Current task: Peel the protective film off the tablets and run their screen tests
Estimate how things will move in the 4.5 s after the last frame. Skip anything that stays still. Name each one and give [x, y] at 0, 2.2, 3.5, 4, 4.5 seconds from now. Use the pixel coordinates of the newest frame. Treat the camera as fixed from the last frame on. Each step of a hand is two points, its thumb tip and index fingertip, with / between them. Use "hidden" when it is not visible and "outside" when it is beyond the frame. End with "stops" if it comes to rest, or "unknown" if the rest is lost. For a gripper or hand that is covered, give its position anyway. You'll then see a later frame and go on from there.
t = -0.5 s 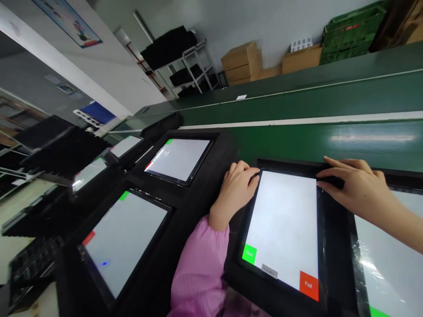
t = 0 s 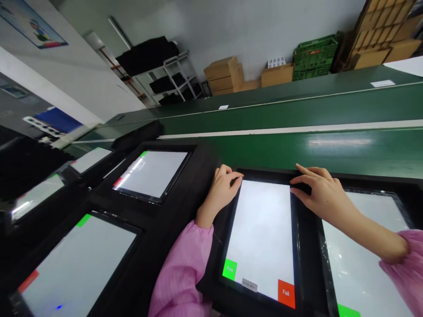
right hand: [293, 185]/[287, 185] [286, 178]/[284, 185] outside/[381, 302] unknown

